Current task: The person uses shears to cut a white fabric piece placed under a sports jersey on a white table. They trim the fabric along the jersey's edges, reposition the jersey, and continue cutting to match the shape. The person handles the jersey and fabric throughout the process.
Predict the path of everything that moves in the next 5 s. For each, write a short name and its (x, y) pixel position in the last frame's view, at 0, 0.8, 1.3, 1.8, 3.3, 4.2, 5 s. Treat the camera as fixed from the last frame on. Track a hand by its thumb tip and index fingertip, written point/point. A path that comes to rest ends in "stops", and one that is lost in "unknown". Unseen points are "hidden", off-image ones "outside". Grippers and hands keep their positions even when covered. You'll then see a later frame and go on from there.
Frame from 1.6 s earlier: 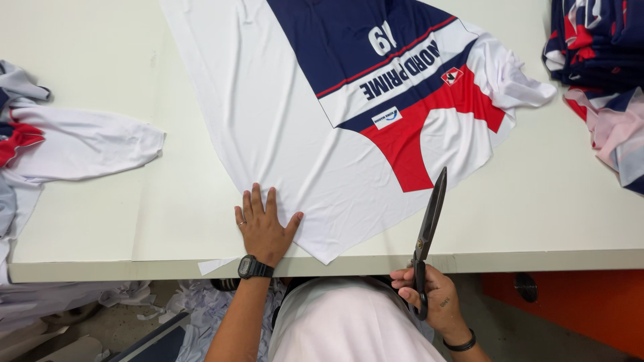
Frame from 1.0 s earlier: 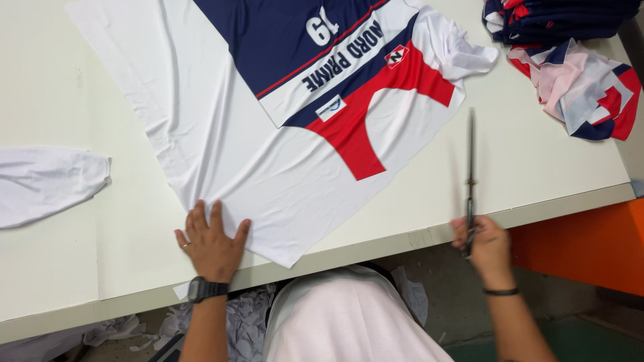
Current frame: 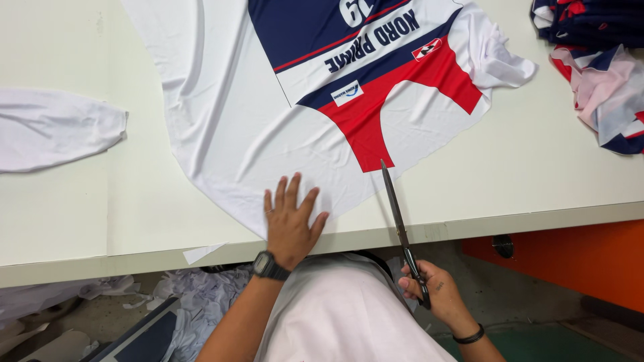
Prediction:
large black-handled shears: (402, 236) (390, 240) (391, 237) (393, 238) (385, 201) (381, 184) (387, 167)
white fabric with navy and red jersey print: (317, 75) (308, 89) (306, 91) (307, 91) (302, 94) (303, 90) (307, 89)
left hand: (324, 215)/(315, 190) (347, 203)/(329, 168) (349, 201)/(330, 167) (349, 202)/(330, 167) (350, 207)/(328, 169) (352, 208)/(328, 172) (356, 207)/(334, 170)
right hand: (401, 281)/(404, 277) (401, 273)/(398, 279) (398, 269)/(402, 281) (397, 273)/(406, 285) (394, 225)/(401, 243) (393, 206)/(403, 225) (402, 186)/(415, 203)

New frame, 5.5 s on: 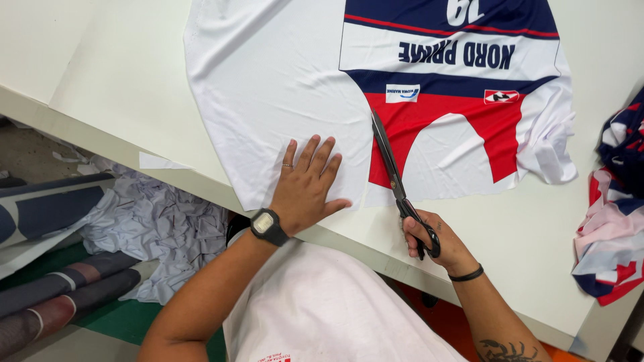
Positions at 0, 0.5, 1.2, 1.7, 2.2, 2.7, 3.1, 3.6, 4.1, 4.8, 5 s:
large black-handled shears: (397, 187) (407, 171) (418, 156) (418, 150) (420, 134) (421, 126) (419, 115) (420, 109) (466, 134) (368, 174) (348, 183)
white fabric with navy and red jersey print: (362, 65) (380, 69) (385, 63) (389, 66) (390, 58) (391, 53) (392, 48) (395, 45) (424, 1) (401, 2) (388, 22)
left hand: (347, 204)/(337, 156) (360, 184)/(340, 143) (365, 184)/(343, 141) (367, 182)/(345, 141) (366, 184)/(345, 142) (365, 181)/(343, 140) (366, 182)/(344, 140) (365, 178)/(349, 146) (272, 74)/(256, 52) (287, 131)/(276, 116) (292, 115)/(293, 79)
right hand: (406, 214)/(408, 233) (418, 197)/(422, 218) (436, 180)/(443, 199) (429, 179)/(441, 192) (439, 158)/(445, 173) (443, 152)/(454, 165) (440, 136)/(455, 148) (449, 130)/(457, 141) (451, 168)/(487, 150) (363, 211)/(359, 219) (341, 209)/(336, 228)

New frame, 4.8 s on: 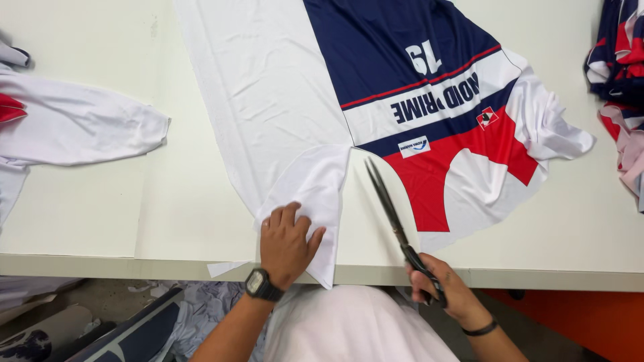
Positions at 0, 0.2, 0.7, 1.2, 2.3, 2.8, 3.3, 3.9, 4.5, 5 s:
large black-handled shears: (401, 234) (388, 248) (397, 255) (388, 229) (383, 209) (378, 208) (372, 187) (368, 173) (362, 166) (358, 151)
white fabric with navy and red jersey print: (367, 101) (365, 120) (378, 135) (368, 122) (369, 118) (370, 116) (369, 117) stops
left hand: (322, 230)/(308, 221) (320, 216)/(310, 189) (323, 201)/(298, 167) (324, 213)/(300, 176) stops
right hand: (412, 271)/(410, 274) (393, 276)/(395, 291) (405, 278)/(403, 294) (393, 254)/(397, 271) (395, 231)/(390, 249) (387, 232)/(389, 251) (385, 209)/(382, 230) (380, 194)/(378, 216) (368, 184)/(374, 204) (364, 159)/(368, 183)

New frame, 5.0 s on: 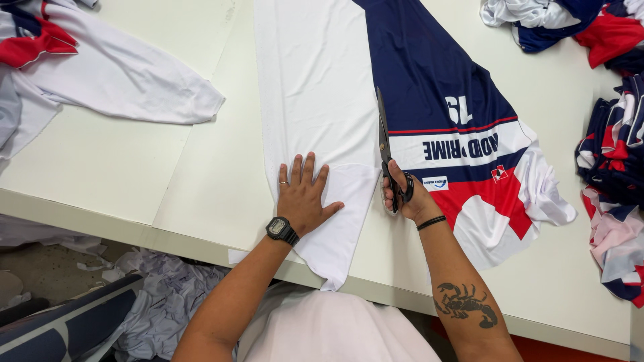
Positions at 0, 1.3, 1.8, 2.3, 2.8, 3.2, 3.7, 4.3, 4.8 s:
large black-handled shears: (386, 153) (385, 127) (385, 109) (382, 97) (377, 84) (382, 82) (380, 77) (381, 59) (382, 51)
white fabric with navy and red jersey print: (402, 121) (402, 107) (407, 100) (403, 95) (409, 81) (410, 89) (411, 86) (417, 80) (419, 80)
left hand: (340, 205)/(324, 165) (342, 202)/(325, 162) (341, 200)/(325, 161) (340, 198)/(323, 158) (341, 197)/(321, 157) (342, 121)/(319, 85) stops
right hand: (392, 160)/(387, 184) (384, 135)/(387, 157) (390, 112)/(388, 139) (386, 98)/(383, 127) (371, 92)/(377, 116) (381, 83)/(381, 111) (375, 79)/(379, 104) (378, 60)/(379, 89) (381, 50)/(381, 83)

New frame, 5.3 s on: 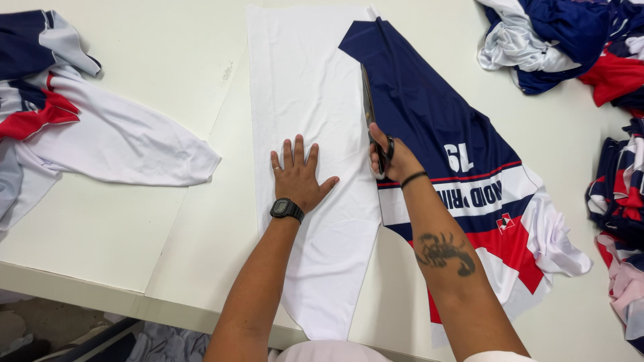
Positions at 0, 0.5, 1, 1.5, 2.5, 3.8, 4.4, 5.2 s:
large black-handled shears: (371, 121) (435, 224) (473, 315) (375, 238) (365, 207) (356, 205) (352, 202) (436, 287)
white fabric with navy and red jersey print: (409, 141) (390, 162) (410, 233) (389, 217) (380, 208) (376, 209) (375, 206) (391, 243)
left hand: (336, 180)/(313, 147) (322, 236)/(305, 199) (200, 268)/(196, 234) (279, 222)/(242, 195) (282, 224)/(239, 204) (283, 227)/(239, 207) (284, 226)/(240, 205) (236, 181)/(230, 173)
right hand: (373, 125)/(374, 150) (429, 253)/(457, 243) (458, 354)/(498, 340) (388, 271)/(397, 283) (378, 226)/(393, 237) (366, 222)/(380, 236) (360, 220)/(377, 234) (425, 321)/(454, 310)

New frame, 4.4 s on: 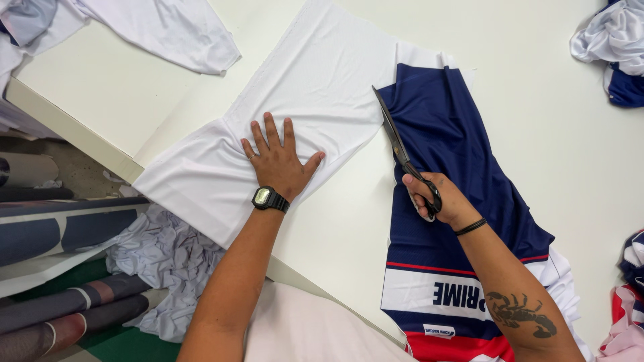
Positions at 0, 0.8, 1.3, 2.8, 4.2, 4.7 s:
large black-handled shears: (401, 154) (454, 266) (399, 258) (298, 190) (310, 169) (311, 167)
white fabric with navy and red jersey print: (423, 166) (427, 207) (403, 204) (397, 170) (395, 165) (394, 164)
left hand: (322, 156)/(286, 121) (290, 92)/(286, 83) (239, 158)/(249, 131) (268, 147)/(278, 119) (267, 147)/(277, 119) unknown
right hand: (403, 175)/(415, 195) (430, 292)/(464, 293) (366, 283)/(368, 282) (280, 209)/(272, 231) (296, 187)/(286, 210) (303, 189)/(289, 209)

